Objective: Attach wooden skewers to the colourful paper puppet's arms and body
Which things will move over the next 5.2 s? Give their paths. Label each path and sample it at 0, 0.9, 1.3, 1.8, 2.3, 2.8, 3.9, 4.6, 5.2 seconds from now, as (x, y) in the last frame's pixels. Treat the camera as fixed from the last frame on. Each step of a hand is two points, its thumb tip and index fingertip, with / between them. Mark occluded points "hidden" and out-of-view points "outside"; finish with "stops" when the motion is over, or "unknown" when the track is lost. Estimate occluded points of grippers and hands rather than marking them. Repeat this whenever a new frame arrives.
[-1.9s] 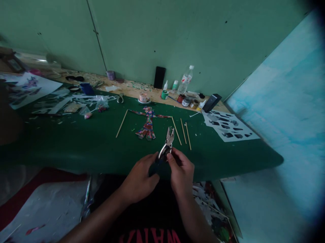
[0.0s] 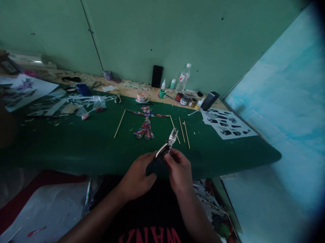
silver metal hole punch: (169, 143) (170, 144) (169, 144) (168, 145) (168, 145) (168, 146) (167, 147) (165, 146) (162, 144)
left hand: (151, 174)/(165, 155) (152, 176)/(165, 156) (152, 176)/(164, 155) (150, 174)/(162, 156) (149, 175)/(163, 158) (149, 175)/(161, 162) (148, 175)/(157, 167) (147, 174)/(156, 167) (144, 170)/(152, 166)
right hand: (166, 154)/(167, 149) (166, 154)/(167, 150) (164, 156)/(166, 151) (164, 156)/(166, 152) (164, 157)/(165, 153) (163, 157)/(165, 154) (162, 158)/(165, 155) (161, 158)/(164, 155) (158, 155)/(161, 152)

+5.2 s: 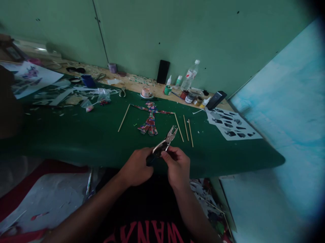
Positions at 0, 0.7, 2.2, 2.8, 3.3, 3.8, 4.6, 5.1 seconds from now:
silver metal hole punch: (168, 140) (169, 139) (186, 63) (160, 55) (147, 44) (146, 35) (156, 49) (159, 50)
blue-handled pliers: (151, 159) (151, 159) (175, 61) (165, 64) (169, 66) (174, 69) (174, 73) (173, 76)
left hand: (148, 165)/(156, 162) (148, 166)/(163, 151) (182, 62)/(183, 60) (156, 44)/(163, 51) (149, 38)/(132, 28) (152, 37)/(130, 19) (157, 46)/(150, 39) (161, 49)/(154, 42)
right hand: (163, 152)/(166, 149) (166, 148)/(168, 147) (182, 64)/(179, 60) (159, 79)/(162, 57) (166, 73)/(166, 64) (174, 74)/(173, 68) (173, 76)/(170, 74) (175, 83)/(170, 80)

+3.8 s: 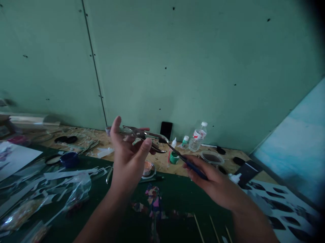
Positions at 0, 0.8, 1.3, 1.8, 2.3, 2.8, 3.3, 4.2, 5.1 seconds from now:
silver metal hole punch: (142, 136) (158, 145) (162, 146) (161, 146) (163, 147) (163, 146) (162, 146) (155, 142) (154, 143)
blue-handled pliers: (187, 161) (187, 165) (185, 165) (184, 166) (183, 166) (183, 165) (180, 165) (175, 164) (171, 163)
left hand: (152, 141)/(121, 119) (160, 144)/(149, 130) (166, 147)/(154, 134) (164, 146)/(154, 135) (167, 147)/(155, 138) (168, 148)/(155, 139) (166, 147)/(154, 139) (157, 144)/(147, 134) (156, 144)/(147, 134)
right hand: (188, 173)/(183, 156) (188, 175)/(180, 161) (191, 184)/(181, 169) (191, 186)/(181, 171) (190, 186)/(179, 172) (190, 185)/(178, 175) unknown

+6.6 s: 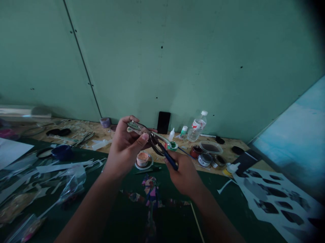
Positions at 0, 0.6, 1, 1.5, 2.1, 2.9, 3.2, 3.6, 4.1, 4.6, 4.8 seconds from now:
silver metal hole punch: (148, 134) (143, 131) (150, 135) (152, 138) stops
blue-handled pliers: (166, 155) (175, 151) (175, 152) (175, 155) (175, 157) (179, 156) (177, 157) (176, 158) stops
left hand: (150, 136)/(138, 123) (145, 130)/(132, 120) (147, 130)/(145, 132) (151, 132)/(149, 136) (147, 128)/(147, 134) (145, 127)/(143, 131) (151, 130)/(148, 132) (150, 130)/(147, 132) stops
right hand: (166, 161)/(160, 157) (172, 164)/(167, 161) (172, 167)/(165, 152) (173, 166)/(167, 151) (177, 169)/(168, 151) (184, 169)/(173, 148) (184, 170)/(172, 151) (182, 172)/(171, 164) (181, 175)/(170, 167) (181, 176)/(168, 166) (181, 175)/(168, 162)

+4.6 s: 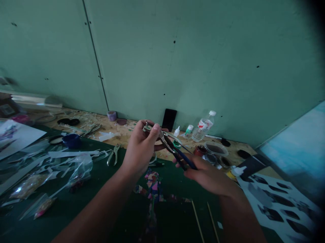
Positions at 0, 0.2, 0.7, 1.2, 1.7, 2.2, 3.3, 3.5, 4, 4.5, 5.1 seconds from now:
silver metal hole punch: (160, 133) (160, 133) (160, 133) (161, 134) (160, 134) (156, 132) (156, 132) (156, 132) (155, 131) (155, 131) (149, 130)
blue-handled pliers: (179, 155) (179, 155) (179, 153) (180, 154) (179, 154) (172, 153) (172, 153) (172, 153) (171, 153) (171, 154) (176, 154)
left hand: (162, 125)/(156, 127) (160, 125)/(154, 127) (160, 125)/(155, 127) (161, 125)/(155, 128) (160, 125)/(155, 127) (156, 122)/(151, 125) (156, 123)/(151, 124) (156, 122)/(152, 124) (155, 122)/(151, 124) (156, 122)/(151, 124) (147, 119)/(145, 123)
right hand: (186, 172)/(173, 162) (185, 171)/(173, 158) (185, 171)/(172, 152) (185, 171)/(173, 160) (183, 168)/(176, 165) (172, 161)/(167, 157) (175, 163)/(166, 150) (175, 163)/(166, 156) (177, 165)/(168, 164) (177, 165)/(169, 164) (185, 167)/(171, 148)

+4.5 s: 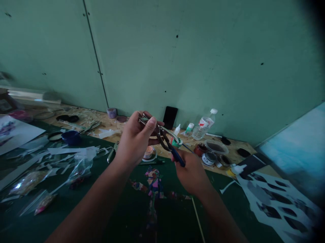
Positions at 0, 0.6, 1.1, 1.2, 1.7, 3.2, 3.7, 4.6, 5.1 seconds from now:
silver metal hole punch: (157, 128) (151, 127) (156, 128) (157, 127) (164, 129) (153, 119) (186, 119) outside outside
blue-handled pliers: (173, 151) (178, 152) (189, 143) (189, 143) (188, 145) (234, 172) (259, 240) outside outside
left hand: (158, 119)/(153, 121) (148, 115)/(146, 120) (152, 122)/(154, 124) (153, 123)/(155, 124) (157, 124)/(162, 126) (147, 117)/(155, 109) (176, 117)/(184, 106) outside outside
right hand: (178, 163)/(170, 161) (186, 164)/(172, 145) (184, 151)/(180, 148) (184, 150)/(180, 148) (183, 151)/(180, 140) (232, 181)/(231, 170) outside/(266, 233) outside outside

